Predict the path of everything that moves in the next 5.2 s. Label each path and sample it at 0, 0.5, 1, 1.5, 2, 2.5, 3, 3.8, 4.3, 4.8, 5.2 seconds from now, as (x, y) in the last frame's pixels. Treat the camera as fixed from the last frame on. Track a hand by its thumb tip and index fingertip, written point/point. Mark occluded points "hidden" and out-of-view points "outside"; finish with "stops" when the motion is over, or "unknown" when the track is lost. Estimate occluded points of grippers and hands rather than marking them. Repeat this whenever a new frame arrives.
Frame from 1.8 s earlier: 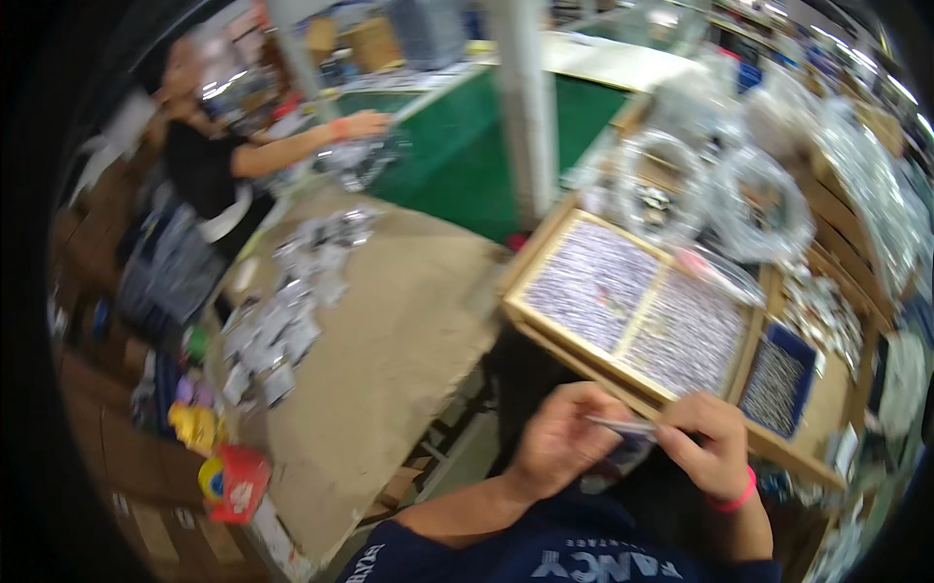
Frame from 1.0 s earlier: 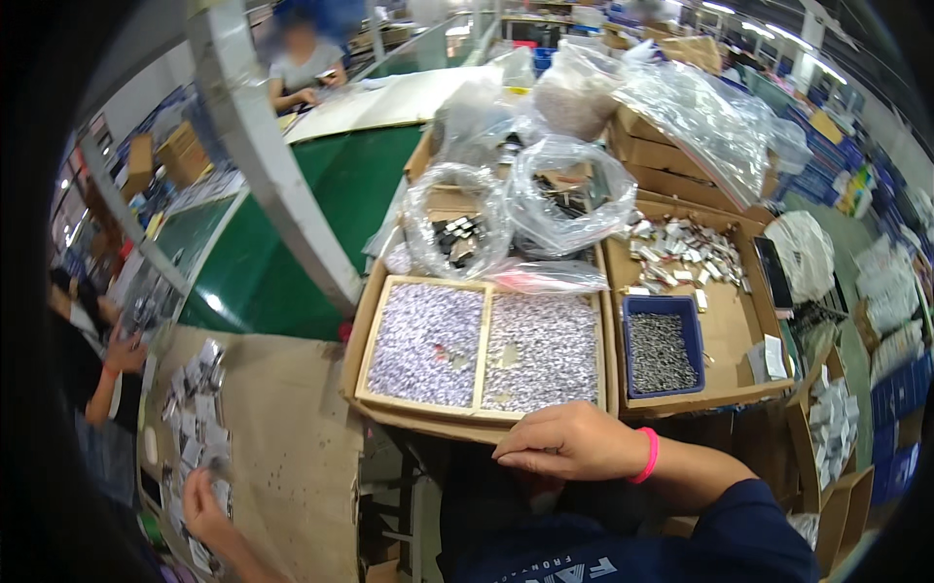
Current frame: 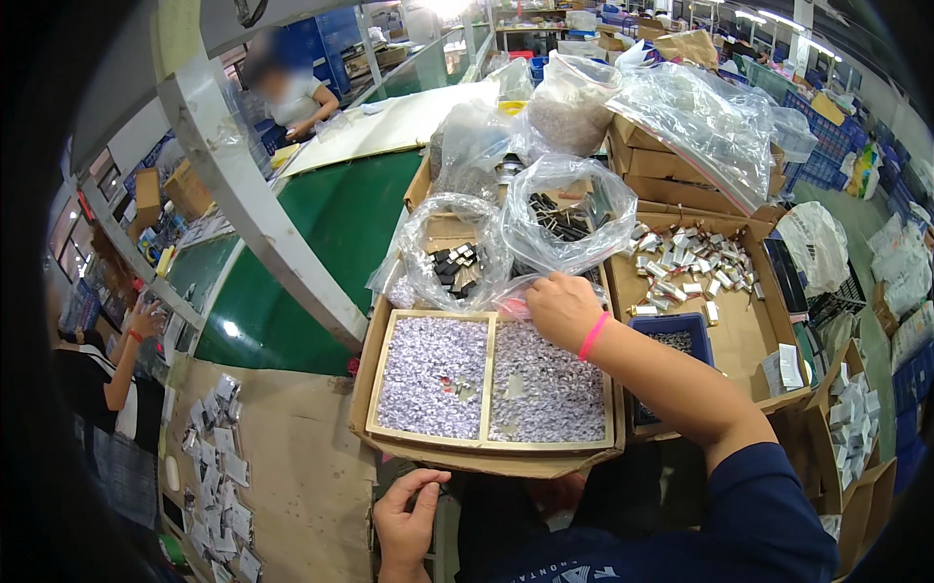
small clear zip bag: (514, 306) (520, 317) (540, 531) (509, 513) (526, 499) (538, 510) (539, 524) (563, 527) (547, 518) stops
left hand: (435, 484)/(437, 473) (471, 488)/(465, 462) (512, 517)/(517, 515) (516, 523)/(525, 518) (522, 515)/(533, 515) (519, 503)/(517, 504) (528, 522)/(520, 521) (563, 559)/(582, 510) (561, 542)/(569, 502) (562, 545)/(571, 506) (561, 549)/(569, 510)
right hand: (539, 307)/(541, 307) (537, 335)/(544, 331) (530, 522)/(520, 511) (534, 520)/(540, 512) (533, 521)/(535, 515) (541, 500)/(552, 494) (564, 539)/(574, 529) (630, 539)/(605, 533) (784, 343)/(780, 336) (782, 360)/(783, 344) (782, 367)/(784, 346)

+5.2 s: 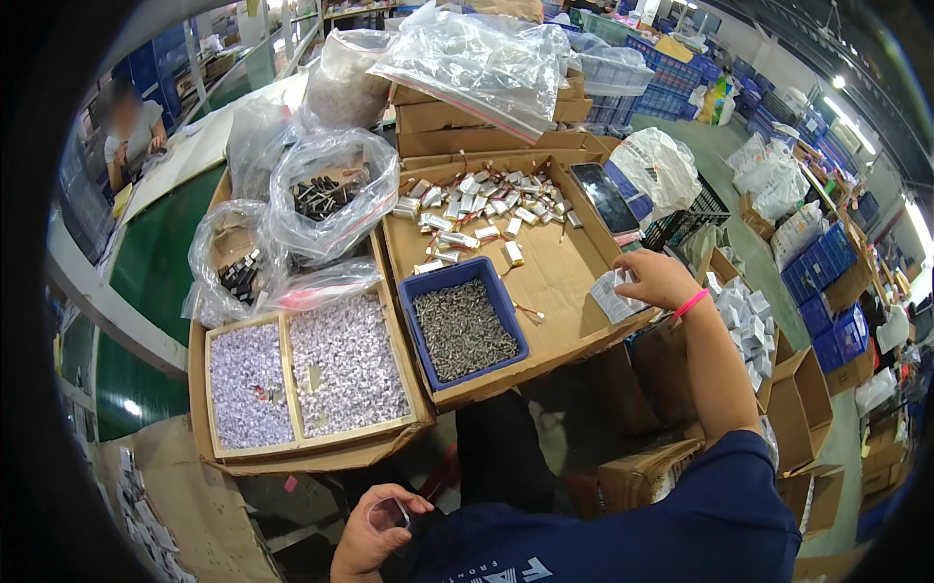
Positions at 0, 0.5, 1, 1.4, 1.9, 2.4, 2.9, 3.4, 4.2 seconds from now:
small clear zip bag: (388, 516) (385, 518) (389, 513) (354, 518) (348, 507) (375, 524) (398, 528) (366, 517) (360, 497)
folded white paper leaflet: (613, 294) (632, 287) (497, 339) (326, 467) (313, 467) (357, 521) (381, 504) (366, 508) (364, 498)
left hand: (408, 539)/(411, 495) (406, 537)/(404, 497) (407, 535)/(408, 491) (363, 538)/(384, 494) (363, 522)/(370, 478) (393, 547)/(400, 488) (402, 525)/(418, 484) (306, 490)/(374, 453) (320, 494)/(379, 459)
right hand: (620, 292)/(618, 269) (639, 270)/(634, 259) (536, 322)/(476, 327) (344, 445)/(312, 451) (325, 458)/(294, 436) (368, 490)/(333, 503) (368, 482)/(332, 491) (360, 502)/(335, 482) (379, 482)/(376, 466)

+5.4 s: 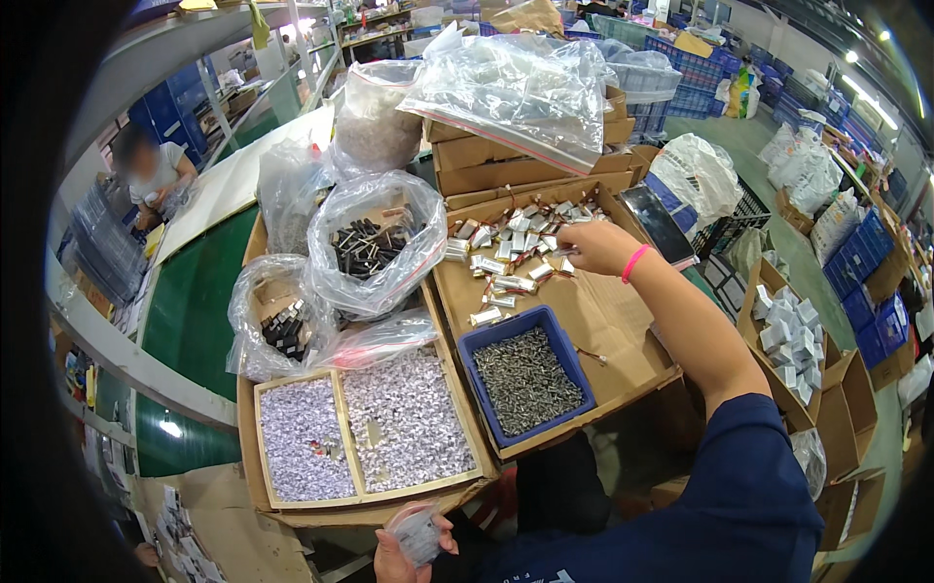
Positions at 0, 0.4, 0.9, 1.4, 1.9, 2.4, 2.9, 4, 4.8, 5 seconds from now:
small clear zip bag: (417, 533) (416, 540) (416, 538) (435, 548) (435, 558) (416, 571) (368, 573) (394, 527) (358, 532) (363, 528)
folded white paper leaflet: (419, 539) (418, 545) (417, 542) (434, 554) (435, 559) hidden hidden (398, 535) (358, 537) (364, 534)
small silver battery with red wire: (563, 264) (541, 272) (569, 263) (432, 534) (405, 545) (378, 554) (353, 561) (393, 531) (362, 536) (365, 532)
left hand: (380, 529)/(431, 502) (381, 537)/(431, 508) (372, 543)/(424, 503) (396, 564)/(442, 513) (406, 572)/(438, 517) (377, 571)/(431, 529) outside/(381, 518) (413, 535)/(421, 515) (379, 537)/(389, 524) (380, 532)/(394, 521)
right hand: (569, 258)/(566, 248) (550, 281)/(544, 268) (568, 256)/(568, 246) (450, 535)/(423, 523) (437, 543)/(419, 535) outside/(366, 573) (397, 582)/(380, 580) (305, 332)/(307, 330) (295, 333)/(301, 333) (377, 244)/(370, 242)

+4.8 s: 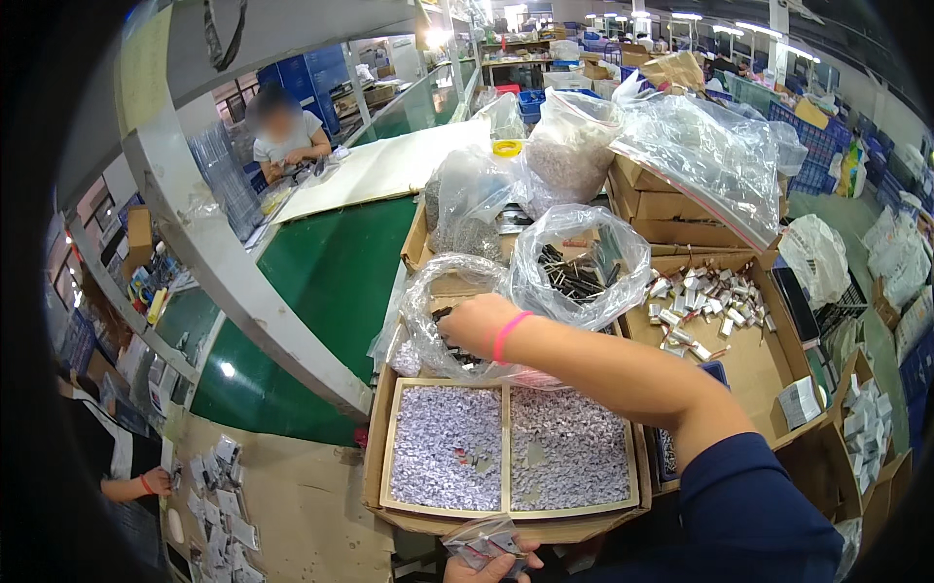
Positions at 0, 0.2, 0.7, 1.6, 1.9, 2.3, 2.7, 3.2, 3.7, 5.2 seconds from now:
small clear zip bag: (485, 545) (489, 542) (492, 540) (549, 549) (557, 561) (578, 506) (582, 498) (585, 509) (583, 516) (574, 522)
folded white paper leaflet: (483, 551) (488, 548) (494, 545) (549, 555) (556, 565) hidden hidden hidden hidden hidden
black USB charger plug: hidden hidden hidden (548, 538) (552, 553) (585, 493) (586, 497) (591, 509) (591, 514) (581, 527)
small black screwdriver: hidden (564, 271) (560, 335) (536, 513) (542, 527) (578, 473) (595, 484) (574, 508) (575, 524) hidden
left hand: (510, 553)/(521, 542) (511, 548)/(525, 539) (513, 550)/(518, 527) (569, 561)/(573, 540) (574, 570)/(585, 548) (597, 531)/(605, 496) (600, 515)/(603, 475) (534, 498)/(597, 468) (541, 488)/(607, 474) (553, 518)/(547, 504)
right hand: (461, 336)/(463, 337) (578, 272)/(569, 269) (618, 250)/(616, 246) (535, 520)/(520, 517) (542, 532)/(523, 530) (593, 472)/(566, 459) (604, 474)/(590, 465) (586, 470)/(576, 448) (574, 490)/(574, 474) (587, 517)/(586, 509)

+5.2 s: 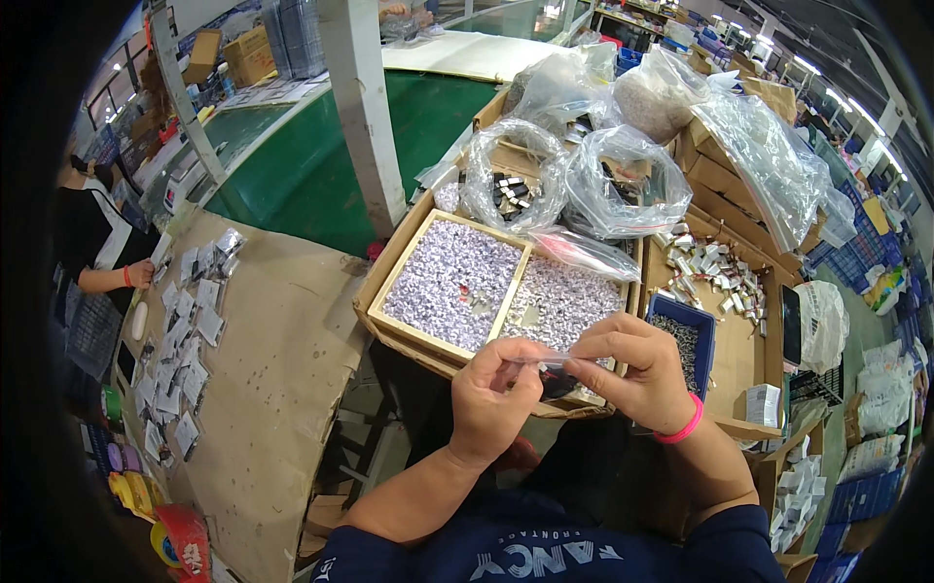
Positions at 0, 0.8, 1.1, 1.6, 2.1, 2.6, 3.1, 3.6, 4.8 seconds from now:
small clear zip bag: (555, 376) (560, 376) (551, 389) (552, 406) (550, 394) (528, 395) (519, 392) (497, 417) (479, 418)
black USB charger plug: (559, 385) (567, 383) (563, 399) (556, 424) (555, 413) (531, 403) (516, 417) (502, 430) (488, 434)
small black screwdriver: hidden (546, 387) (543, 392) (539, 400) (535, 407) (516, 404) (501, 418) (488, 431) (474, 433)
left hand: (534, 370)/(536, 349) (525, 360)/(535, 346) (535, 361)/(540, 357) (535, 362)/(544, 344) (509, 345)/(580, 371) (495, 360)/(554, 375) (499, 401)/(534, 364) (447, 389)/(527, 393) (434, 389)/(509, 397)
right hand: (572, 370)/(574, 360) (585, 365)/(582, 355) (561, 380)/(559, 367) (560, 365)/(553, 361) (571, 357)/(567, 343) (550, 365)/(552, 346) (545, 390)/(541, 373) (511, 312)/(503, 306) (542, 329)/(547, 328)

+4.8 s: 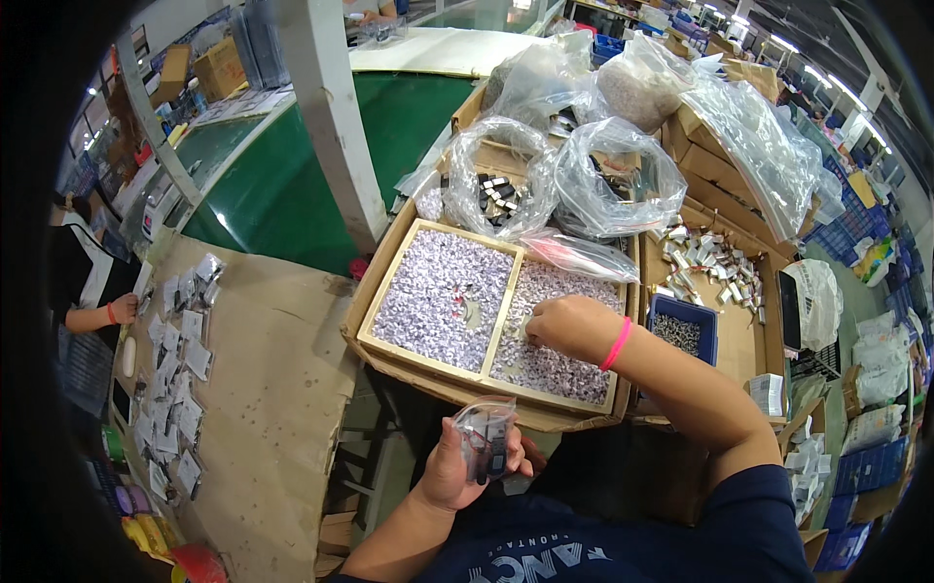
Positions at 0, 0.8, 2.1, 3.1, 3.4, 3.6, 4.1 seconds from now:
small clear zip bag: (485, 440) (564, 458) (571, 453) (555, 446) (554, 421) (553, 414) (539, 428)
black USB charger plug: (496, 456) hidden (577, 466) hidden hidden hidden hidden
small black screwdriver: (482, 456) hidden (561, 467) hidden hidden hidden hidden
left hand: (435, 415)/(513, 414) (542, 435)/(583, 429) (532, 427)/(594, 423) (531, 443)/(549, 405) (520, 409)/(527, 395) (526, 398)/(529, 386) (527, 399)/(524, 400)
right hand: (539, 336)/(544, 335) (590, 433)/(586, 426) (667, 377)/(664, 367) (579, 445)/(580, 431) (578, 425)/(578, 411) (579, 420)/(579, 405) (555, 416)/(550, 402)

